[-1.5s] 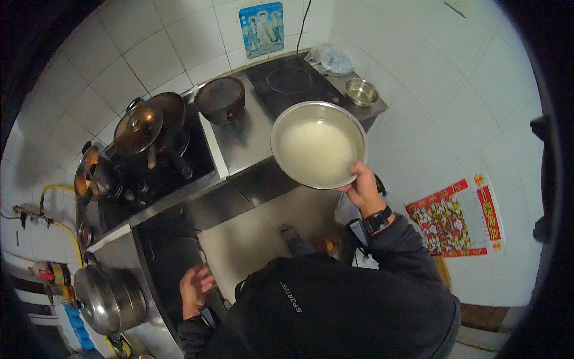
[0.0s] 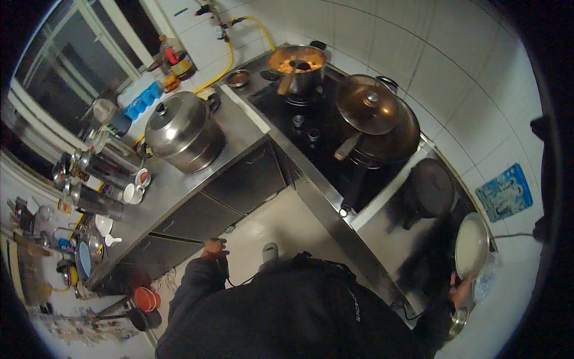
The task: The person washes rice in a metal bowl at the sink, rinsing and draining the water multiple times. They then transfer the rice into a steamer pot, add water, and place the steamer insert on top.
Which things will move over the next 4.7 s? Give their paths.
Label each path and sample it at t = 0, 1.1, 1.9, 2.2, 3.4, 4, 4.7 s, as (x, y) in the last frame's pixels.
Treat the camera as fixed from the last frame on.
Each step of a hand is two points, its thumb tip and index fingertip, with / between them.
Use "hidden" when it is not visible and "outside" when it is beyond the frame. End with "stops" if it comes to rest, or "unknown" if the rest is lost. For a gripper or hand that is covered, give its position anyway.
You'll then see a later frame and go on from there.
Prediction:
metal bowl of rice: (472, 247) (460, 237) stops
domed steel steamer lid: (175, 123) (173, 117) (123, 141) (140, 149) (182, 153) (170, 150) (170, 150)
steel steamer pot with black handles: (193, 145) (193, 145) (190, 131) (203, 118) (206, 101) (200, 110) (200, 110)
perforated steel steamer insert: hidden hidden (192, 136) (192, 136) (192, 136) (227, 120) (228, 118)
left hand: (227, 245)/(225, 244) (171, 108)/(165, 105) (96, 143)/(94, 143) (118, 150)/(114, 148) (179, 151)/(171, 149) (199, 135)/(188, 120) (200, 137)/(189, 122)
right hand: (470, 273)/(466, 269) (273, 174)/(276, 174) (226, 107)/(223, 106) (250, 99)/(248, 100) (250, 104)/(255, 90) (233, 127)/(235, 123) (234, 126)/(236, 117)

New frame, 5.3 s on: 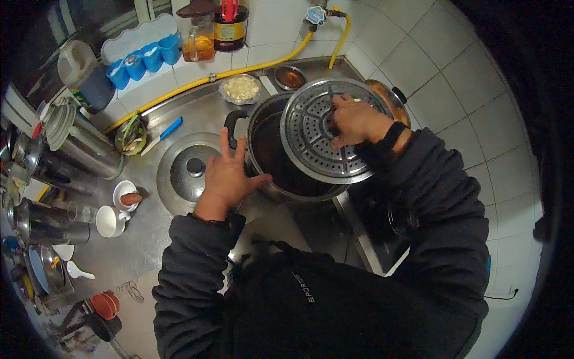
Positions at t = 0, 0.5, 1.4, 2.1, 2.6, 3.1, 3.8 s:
steel steamer pot with black handles: (291, 153) (291, 153) (291, 153) (291, 153) (291, 153) (291, 153) (313, 148)
perforated steel steamer insert: (335, 130) (342, 102) (272, 110) (191, 165) (191, 166) (189, 167) (185, 167)
left hand: (266, 179)/(240, 139) (265, 178)/(239, 139) (228, 177)/(206, 151) (172, 214)/(174, 210) (179, 211)/(180, 213) (169, 214)/(173, 217) (167, 217)/(170, 215)
right hand: (338, 146)/(343, 127) (348, 115)/(352, 97) (274, 123)/(287, 112) (186, 182)/(193, 162) (188, 185)/(191, 170) (235, 231)/(234, 203) (322, 205)/(321, 196)

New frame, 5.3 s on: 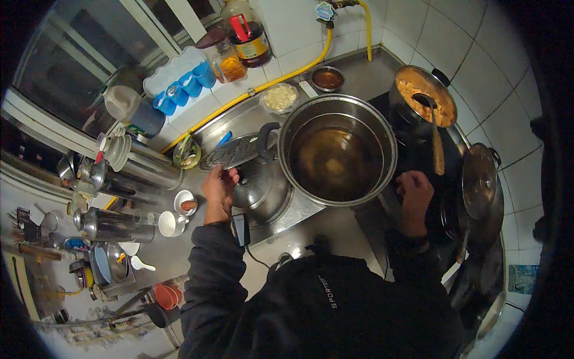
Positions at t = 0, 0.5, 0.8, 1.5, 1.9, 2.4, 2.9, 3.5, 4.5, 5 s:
steel steamer pot with black handles: (337, 150) (337, 150) (337, 150) (340, 155) (342, 169) (334, 208) (219, 283) (113, 298) (95, 278) (90, 270)
perforated steel steamer insert: (235, 152) (238, 145) (237, 139) (237, 139) (237, 139) (237, 139) hidden hidden hidden hidden
left hand: (218, 165)/(222, 167) (209, 169)/(215, 174) (205, 168)/(211, 168) (263, 141)/(265, 145) (254, 161)/(255, 156) (248, 204)/(243, 182) (153, 294)/(152, 275) (112, 321)/(111, 313) (109, 287)/(110, 285) (110, 274)/(111, 271)
right hand: (405, 174)/(403, 178) (401, 173)/(400, 175) (400, 169)/(401, 173) (405, 172)/(406, 160) (405, 190)/(407, 177) (398, 225)/(398, 211) (339, 257)/(323, 245) (106, 262)/(105, 255) (65, 265)/(63, 255) (60, 258)/(60, 251)

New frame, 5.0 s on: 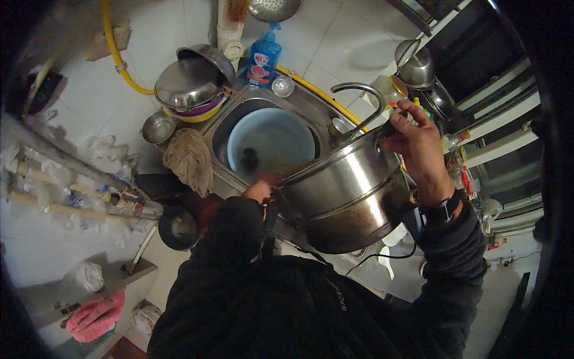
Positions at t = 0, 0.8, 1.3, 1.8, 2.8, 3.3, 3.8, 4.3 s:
steel steamer pot with black handles: (343, 187) (342, 170) (349, 177) (315, 165) (300, 148) (279, 148) (284, 147) (285, 148)
left hand: (283, 185)/(286, 180) (294, 203)/(296, 200) (294, 202)/(295, 199) (252, 141)/(251, 138) (237, 120)/(240, 116) (224, 118)/(226, 120) (225, 117)/(229, 121) (228, 115)/(233, 114)
right hand: (396, 115)/(398, 105) (336, 67)/(344, 62) (364, 77)/(368, 72) (393, 173)/(404, 158) (368, 173)/(366, 165) (342, 177)/(344, 161) (337, 181)/(340, 165) (339, 182)/(341, 165)

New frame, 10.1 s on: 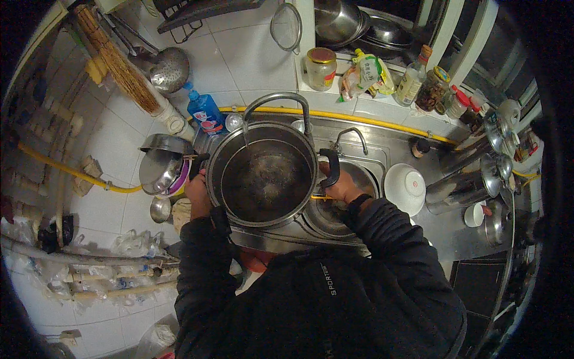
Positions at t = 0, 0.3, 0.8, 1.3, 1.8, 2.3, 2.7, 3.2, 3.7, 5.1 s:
steel steamer pot with black handles: (263, 174) (262, 174) (262, 174) (262, 175) (262, 174) (263, 174) (263, 173) (264, 179) (295, 228) (481, 356)
left hand: (201, 174)/(205, 176) (201, 175)/(202, 171) (202, 172)/(202, 170) (202, 173)/(203, 173) (202, 174)/(203, 172) (203, 175)/(205, 172) (202, 172)/(205, 170) (202, 179)/(196, 170) (206, 198)/(206, 193) (502, 320)/(502, 320)
right hand: (322, 183)/(317, 165) (321, 182)/(317, 164) (321, 181)/(316, 164) (322, 183)/(316, 164) (322, 183)/(315, 163) (323, 170)/(320, 162) (329, 159)/(323, 162) (337, 160)/(332, 168) (385, 232)/(376, 236) unknown

